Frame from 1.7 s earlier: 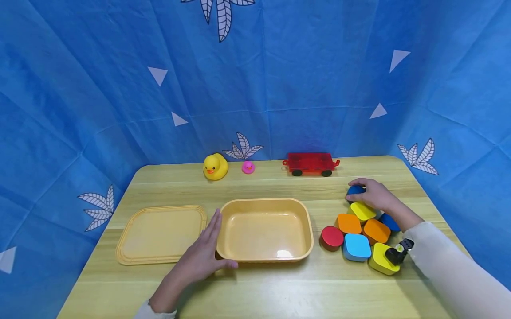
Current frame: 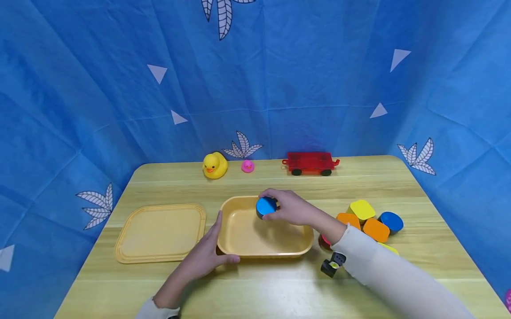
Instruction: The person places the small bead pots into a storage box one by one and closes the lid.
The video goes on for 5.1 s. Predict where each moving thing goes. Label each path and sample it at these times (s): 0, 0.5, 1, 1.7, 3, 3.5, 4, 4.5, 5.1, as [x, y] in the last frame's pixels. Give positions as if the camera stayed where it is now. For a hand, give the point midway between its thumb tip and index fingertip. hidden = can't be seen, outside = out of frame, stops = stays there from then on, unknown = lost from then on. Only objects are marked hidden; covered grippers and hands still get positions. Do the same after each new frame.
round blue bead pot: [266, 207] [247, 215] [238, 218] stops
round red bead pot: [324, 241] [324, 241] [324, 241] [324, 241] [324, 241] [324, 241] [333, 238] [333, 230] [327, 214]
right hand: [263, 207] [245, 213] [236, 217] [239, 215] [302, 210] [325, 227] [328, 236] [328, 228] [323, 211]

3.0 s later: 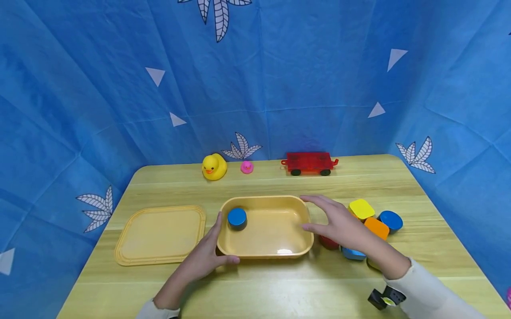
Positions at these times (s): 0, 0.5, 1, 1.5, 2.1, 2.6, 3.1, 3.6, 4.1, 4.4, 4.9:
round red bead pot: [328, 242] [328, 242] [331, 237] [331, 230] [324, 214] [305, 211] [284, 212] [269, 215] [260, 217] stops
right hand: [301, 210] [324, 227] [327, 236] [327, 228] [321, 211] [304, 209] [284, 211] [269, 214] [259, 216] stops

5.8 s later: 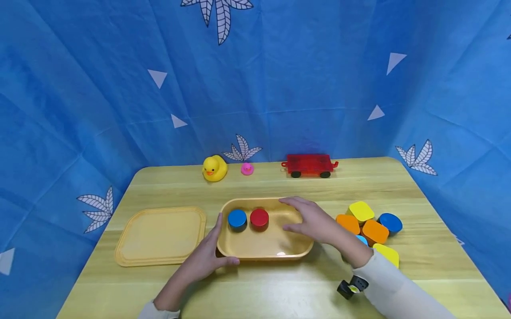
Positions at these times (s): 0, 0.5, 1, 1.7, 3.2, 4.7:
round blue bead pot: [390, 224] [390, 224] [390, 224] [390, 224] [392, 222] [356, 206]
right hand: [283, 212] [315, 209] [340, 208] [377, 210] [385, 218] [351, 201]

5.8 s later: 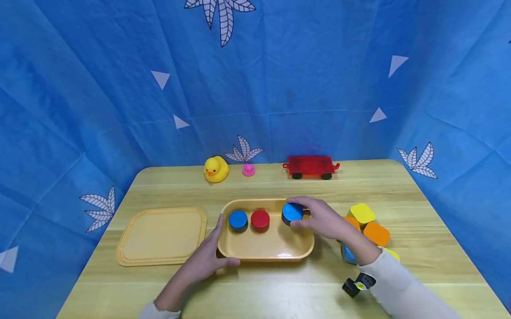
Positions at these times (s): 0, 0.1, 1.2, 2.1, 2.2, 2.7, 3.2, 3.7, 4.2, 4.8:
round blue bead pot: [292, 214] [290, 214] [274, 220] stops
right hand: [290, 211] [287, 212] [272, 218] [285, 212] [288, 211] [311, 211] [336, 213] [355, 212] stops

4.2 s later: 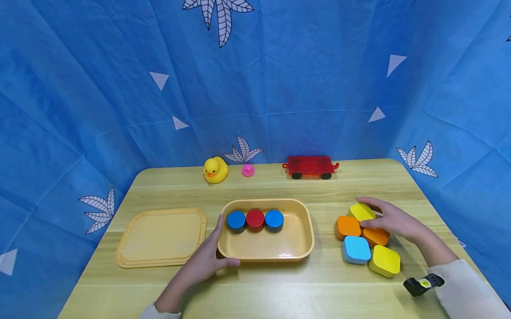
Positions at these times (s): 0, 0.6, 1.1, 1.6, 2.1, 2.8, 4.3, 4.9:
square yellow bead pot: [362, 213] [361, 213] [362, 210] [359, 203] [338, 204] [309, 206] [291, 219] [293, 218]
right hand: [357, 211] [356, 211] [357, 207] [353, 199] [335, 199] [305, 204] [288, 216] [288, 216]

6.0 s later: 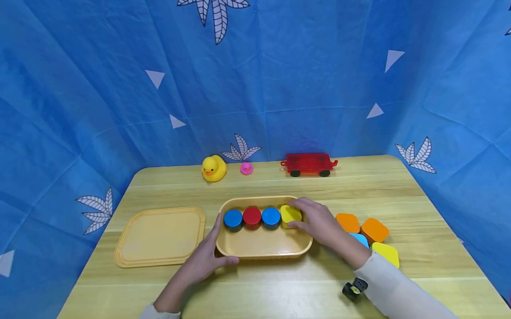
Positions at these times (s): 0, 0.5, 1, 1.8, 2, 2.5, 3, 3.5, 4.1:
square orange bead pot: [347, 223] [347, 223] [347, 223] [344, 223] [344, 223] [342, 219] [325, 213] [298, 217] [255, 229]
right hand: [289, 214] [302, 213] [322, 212] [335, 219] [336, 219] [333, 214] [317, 208] [288, 213] [250, 227]

